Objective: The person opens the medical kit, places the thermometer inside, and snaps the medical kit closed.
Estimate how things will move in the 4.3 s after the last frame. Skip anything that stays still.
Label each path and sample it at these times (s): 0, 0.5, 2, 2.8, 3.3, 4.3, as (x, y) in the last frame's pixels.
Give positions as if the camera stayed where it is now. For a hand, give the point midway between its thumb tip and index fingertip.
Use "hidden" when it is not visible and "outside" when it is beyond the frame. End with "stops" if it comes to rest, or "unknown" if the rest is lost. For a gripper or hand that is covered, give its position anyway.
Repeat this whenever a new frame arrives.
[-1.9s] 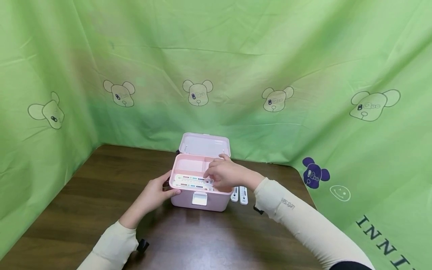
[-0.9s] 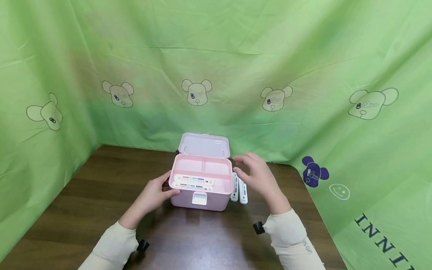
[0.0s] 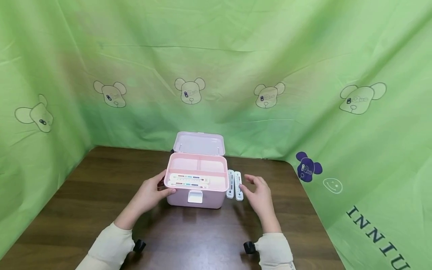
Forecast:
thermometer in white case: (238, 186) (238, 185) (243, 185) (250, 176) (252, 173) (236, 173)
right hand: (254, 180) (251, 187) (259, 194) (271, 184) (275, 181) (260, 176)

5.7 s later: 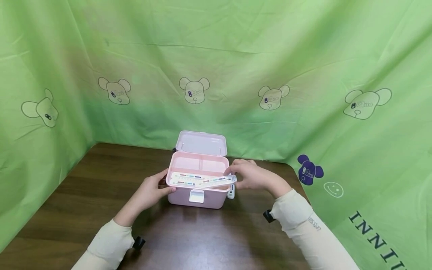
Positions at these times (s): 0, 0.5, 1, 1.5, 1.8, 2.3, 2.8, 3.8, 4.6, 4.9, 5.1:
thermometer in white case: (216, 181) (210, 181) (200, 181) (192, 181) (190, 181) stops
thermometer in white case: (232, 192) (232, 192) (232, 192) (232, 192) (232, 192) (232, 192) (232, 192) (232, 192) (235, 184) stops
right hand: (242, 181) (234, 180) (227, 180) (218, 182) (217, 184) (219, 180) (227, 172) (251, 180) (247, 188) (244, 190) (243, 192)

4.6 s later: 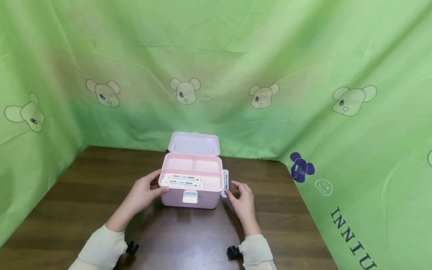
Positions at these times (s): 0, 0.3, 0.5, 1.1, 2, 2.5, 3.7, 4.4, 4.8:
thermometer in white case: (225, 183) (226, 182) (225, 183) (226, 183) (230, 184) (232, 178) (241, 168) (232, 173) (223, 172)
right hand: (240, 187) (237, 189) (237, 191) (237, 191) (245, 192) (249, 187) (265, 174) (256, 172) (247, 170)

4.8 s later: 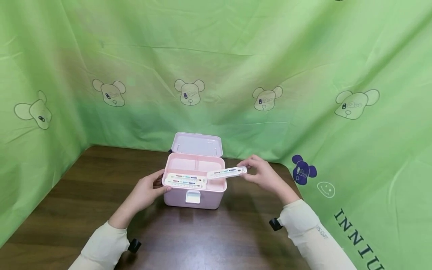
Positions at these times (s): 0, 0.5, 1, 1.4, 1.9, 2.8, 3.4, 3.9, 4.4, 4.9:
thermometer in white case: (227, 173) (217, 173) (215, 173) (208, 174) (197, 174) (188, 176) stops
left hand: (181, 177) (181, 177) (181, 177) (180, 177) (180, 177) (180, 177) (180, 177) (179, 177) (176, 166) (179, 152)
right hand: (250, 171) (239, 170) (239, 171) (233, 174) (223, 175) (215, 178) (214, 178) (216, 174) (226, 166) (234, 158)

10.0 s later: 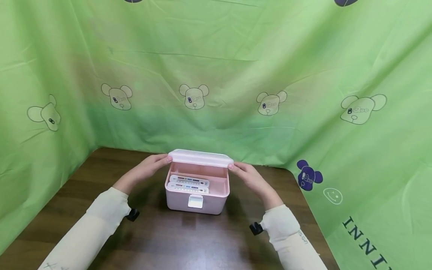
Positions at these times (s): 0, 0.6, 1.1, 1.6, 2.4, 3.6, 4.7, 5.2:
left hand: (184, 157) (185, 165) (184, 173) (186, 175) (188, 173) (189, 178) stops
right hand: (239, 164) (240, 170) (239, 178) (238, 180) (238, 176) (240, 180) (210, 193) (210, 192)

